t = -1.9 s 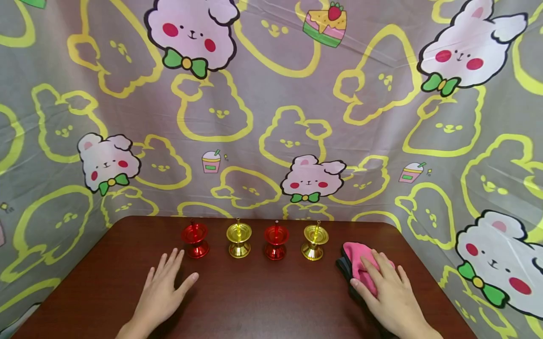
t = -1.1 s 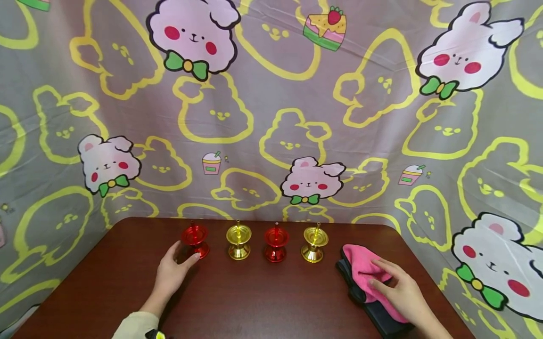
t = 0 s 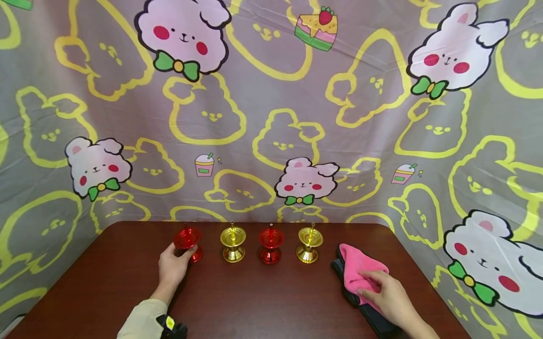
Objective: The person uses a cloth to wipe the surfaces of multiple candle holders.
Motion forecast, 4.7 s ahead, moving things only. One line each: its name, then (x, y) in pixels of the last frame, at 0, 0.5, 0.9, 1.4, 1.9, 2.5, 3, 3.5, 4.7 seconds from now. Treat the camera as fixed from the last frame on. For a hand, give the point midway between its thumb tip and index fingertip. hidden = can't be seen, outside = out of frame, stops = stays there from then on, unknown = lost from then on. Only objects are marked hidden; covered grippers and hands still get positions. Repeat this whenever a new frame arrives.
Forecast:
red metallic candle holder: (188, 245) (187, 246) (187, 254) (206, 272) (247, 307) (268, 320) (267, 319) (266, 327) (264, 325)
pink and black cloth: (363, 279) (364, 280) (363, 282) (350, 287) (322, 296) (291, 304) (287, 308) (286, 317) (284, 320)
left hand: (190, 245) (188, 246) (190, 251) (211, 271) (251, 305) (272, 319) (271, 319) (271, 333) (272, 329)
right hand: (359, 284) (363, 280) (367, 271) (357, 264) (331, 270) (298, 287) (290, 304) (289, 328) (274, 329)

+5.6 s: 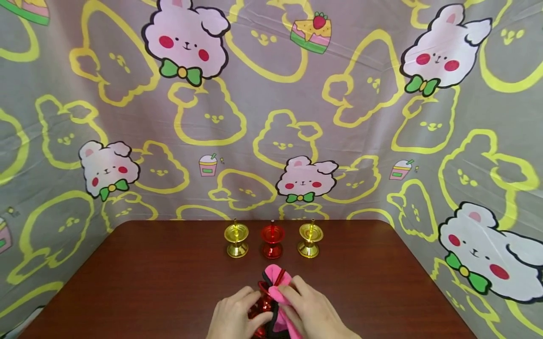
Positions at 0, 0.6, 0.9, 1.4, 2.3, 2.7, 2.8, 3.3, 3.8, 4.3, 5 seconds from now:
red metallic candle holder: (265, 304) (277, 304) (275, 310) (277, 310) (267, 307) (265, 308) (266, 307) (274, 299) (275, 307) (273, 306) (270, 301)
pink and black cloth: (283, 301) (288, 294) (286, 298) (289, 300) (283, 301) (282, 302) (282, 301) (289, 292) (288, 298) stops
left hand: (270, 309) (273, 303) (275, 313) (277, 315) (273, 313) (267, 322) (267, 321) (269, 301) (275, 309) (274, 306) (275, 304)
right hand: (277, 301) (292, 293) (288, 301) (291, 306) (281, 314) (277, 311) (278, 308) (285, 291) (286, 299) (284, 301) (282, 298)

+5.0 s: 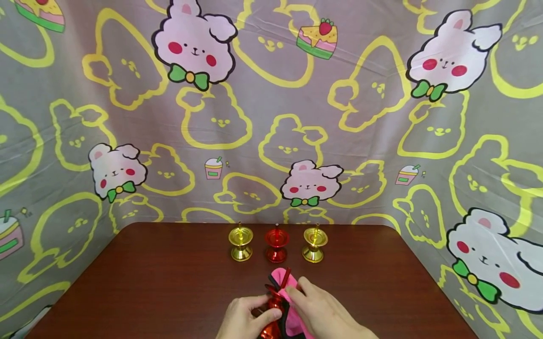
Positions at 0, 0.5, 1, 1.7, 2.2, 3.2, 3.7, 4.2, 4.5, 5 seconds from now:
red metallic candle holder: (274, 305) (273, 303) (274, 299) (275, 304) (276, 304) (272, 302) (272, 300) (266, 293) (264, 285) (269, 286)
left hand: (280, 308) (277, 315) (277, 304) (276, 303) (279, 301) (278, 303) (277, 305) (270, 294) (266, 285) (270, 285)
right hand: (286, 302) (287, 305) (285, 294) (285, 294) (286, 296) (287, 298) (286, 301) (285, 286) (293, 277) (288, 282)

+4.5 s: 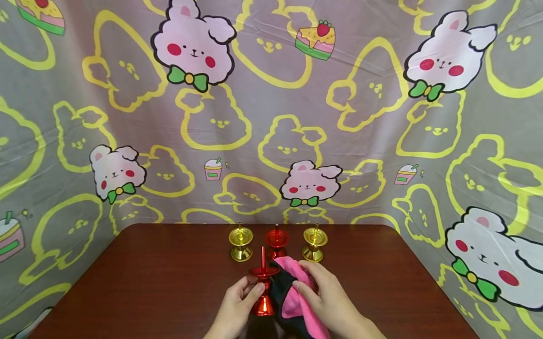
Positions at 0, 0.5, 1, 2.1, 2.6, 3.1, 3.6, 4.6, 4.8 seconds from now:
red metallic candle holder: (264, 285) (269, 286) (272, 288) stops
left hand: (266, 285) (270, 285) (272, 285) (275, 289) (276, 289) (277, 287) (270, 288) (275, 291) (277, 289)
right hand: (293, 277) (288, 282) (281, 292) (281, 298) (284, 298) (280, 298) (287, 287) (281, 291) (281, 290)

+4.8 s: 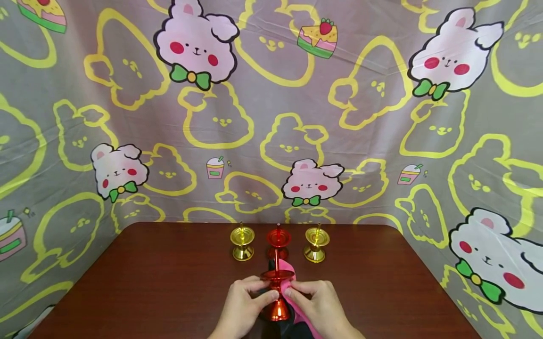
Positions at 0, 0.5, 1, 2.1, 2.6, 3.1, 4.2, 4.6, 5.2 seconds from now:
red metallic candle holder: (277, 289) (279, 287) (281, 283) (282, 291) (281, 289) (279, 293) (280, 301) (279, 297) (278, 293)

